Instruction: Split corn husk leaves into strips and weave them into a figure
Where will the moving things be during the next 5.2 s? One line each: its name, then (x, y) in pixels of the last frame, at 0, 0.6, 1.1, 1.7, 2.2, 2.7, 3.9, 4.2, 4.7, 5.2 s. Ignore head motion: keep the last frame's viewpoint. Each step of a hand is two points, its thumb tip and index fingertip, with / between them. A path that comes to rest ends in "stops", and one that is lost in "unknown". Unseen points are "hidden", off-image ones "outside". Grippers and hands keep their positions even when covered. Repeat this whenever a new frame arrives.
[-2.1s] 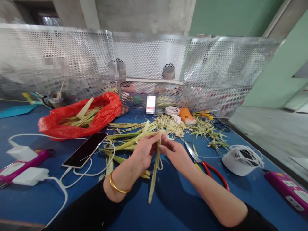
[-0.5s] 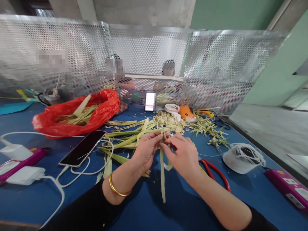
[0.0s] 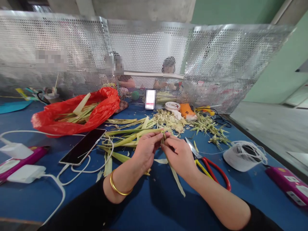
partly woven corn husk strips: (163, 141) (161, 142) (164, 140) (169, 153) (162, 140) (165, 145) (166, 147) (168, 144) (162, 137) (165, 136)
left hand: (166, 135)/(166, 133) (160, 132)/(164, 129) (167, 137)/(169, 135) (180, 154)/(180, 155) (168, 133)/(168, 134) (173, 137)/(173, 139) (175, 140)/(173, 149) (177, 144)/(176, 150) (161, 126)/(161, 129) (170, 133)/(171, 136)
right hand: (163, 144)/(167, 154) (164, 139)/(166, 144) (171, 134)/(170, 139) (166, 138)/(169, 143) (172, 131)/(175, 141) (170, 132)/(172, 137) (173, 128)/(174, 136) (168, 133)/(166, 133) (164, 139)/(166, 145) (167, 131)/(162, 137)

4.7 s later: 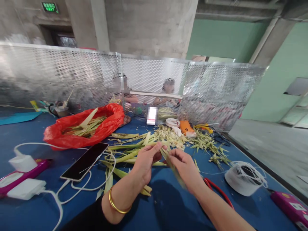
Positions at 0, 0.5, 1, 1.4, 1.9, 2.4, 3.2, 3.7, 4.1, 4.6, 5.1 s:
partly woven corn husk strips: (165, 154) (168, 153) (166, 140) (169, 147) (171, 157) (170, 156) (159, 150) (164, 150) (166, 154) (173, 155) (156, 152)
left hand: (164, 143)/(164, 146) (172, 151)/(173, 153) (149, 144)/(145, 135) (162, 142)/(164, 140) (171, 150)/(171, 156) (169, 149)/(169, 150) (158, 139)/(162, 142) (164, 143)/(166, 146) (169, 148)/(166, 152) (176, 163)/(176, 167) (160, 148)/(162, 146)
right hand: (166, 156)/(169, 162) (170, 149)/(165, 154) (185, 139)/(184, 148) (175, 146)/(180, 158) (175, 157)/(170, 144) (177, 149)/(177, 149) (171, 154)/(173, 161) (175, 149)/(173, 147) (172, 153)/(172, 158) (169, 158)/(166, 158) (160, 174)/(155, 171)

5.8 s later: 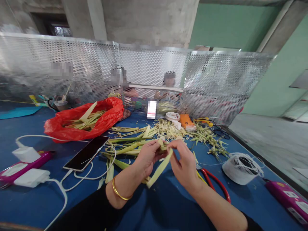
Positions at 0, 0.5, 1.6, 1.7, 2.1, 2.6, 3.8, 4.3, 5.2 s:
partly woven corn husk strips: (164, 148) (166, 148) (169, 146) (168, 146) (165, 141) (162, 150) (165, 144) stops
left hand: (166, 143)/(165, 143) (164, 143)/(167, 142) (164, 142)/(165, 143) (166, 141)/(166, 143) (158, 137)/(159, 135) (159, 139)/(158, 139) (169, 144)/(166, 145) (164, 142)/(163, 143) (167, 145)/(163, 146)
right hand: (171, 149)/(167, 150) (171, 145)/(172, 150) (178, 147)/(175, 148) (176, 148)/(174, 150) (180, 136)/(182, 130) (168, 150)/(159, 144) (168, 143)/(169, 143) (181, 142)/(176, 141) (175, 139)/(173, 142)

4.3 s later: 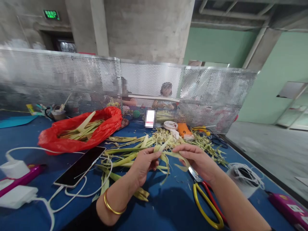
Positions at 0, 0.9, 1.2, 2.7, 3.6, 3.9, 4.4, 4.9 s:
partly woven corn husk strips: (163, 153) (163, 154) (165, 157) (173, 169) (176, 180) (167, 158) (171, 160) (159, 154)
left hand: (163, 153)/(162, 154) (166, 156)/(162, 157) (169, 158)/(164, 159) (171, 173)/(174, 176) (183, 181)/(182, 186) (169, 154)/(170, 159) (172, 163)/(174, 167) (166, 152)/(166, 151)
right hand: (179, 153)/(175, 151) (174, 150)/(172, 153) (171, 154)/(172, 162) (170, 156)/(171, 160) (175, 148)/(172, 146) (179, 142)/(178, 157) (175, 147)/(177, 156) (161, 161)/(162, 167)

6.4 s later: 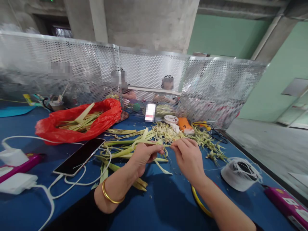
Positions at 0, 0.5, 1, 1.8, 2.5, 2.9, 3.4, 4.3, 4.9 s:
partly woven corn husk strips: (163, 149) (167, 154) (171, 155) (172, 161) (168, 151) (164, 151) (162, 149) (170, 151) (160, 150)
left hand: (164, 148)/(162, 153) (169, 150)/(171, 155) (175, 161)/(173, 169) (176, 160)/(168, 175) (167, 145)/(166, 154) (168, 146)/(162, 154) (164, 144)/(161, 151) (172, 151)/(172, 157) (166, 145)/(166, 145)
right hand: (173, 145)/(172, 150) (168, 145)/(165, 150) (169, 147)/(171, 155) (166, 150)/(170, 155) (174, 142)/(173, 148) (167, 151)/(169, 156) (170, 150)/(173, 157) (170, 147)/(172, 153) (161, 154)/(161, 157)

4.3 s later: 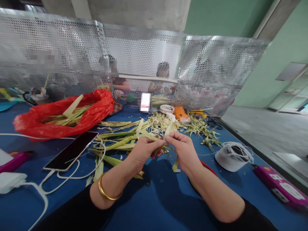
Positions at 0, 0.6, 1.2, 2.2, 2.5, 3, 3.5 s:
partly woven corn husk strips: (164, 140) (154, 140) (156, 141) (159, 138) (157, 138) (163, 139) (164, 143)
left hand: (166, 140)/(167, 146) (160, 135)/(160, 135) (159, 135)/(156, 131) (162, 134)/(160, 134) (158, 133)/(157, 135) (166, 139)/(165, 144) (169, 144)/(166, 148)
right hand: (164, 136)/(167, 142) (156, 144)/(155, 147) (156, 147)/(161, 154) (165, 138)/(163, 142) (164, 139)/(164, 145) (163, 135)/(167, 141) (167, 133)/(168, 133)

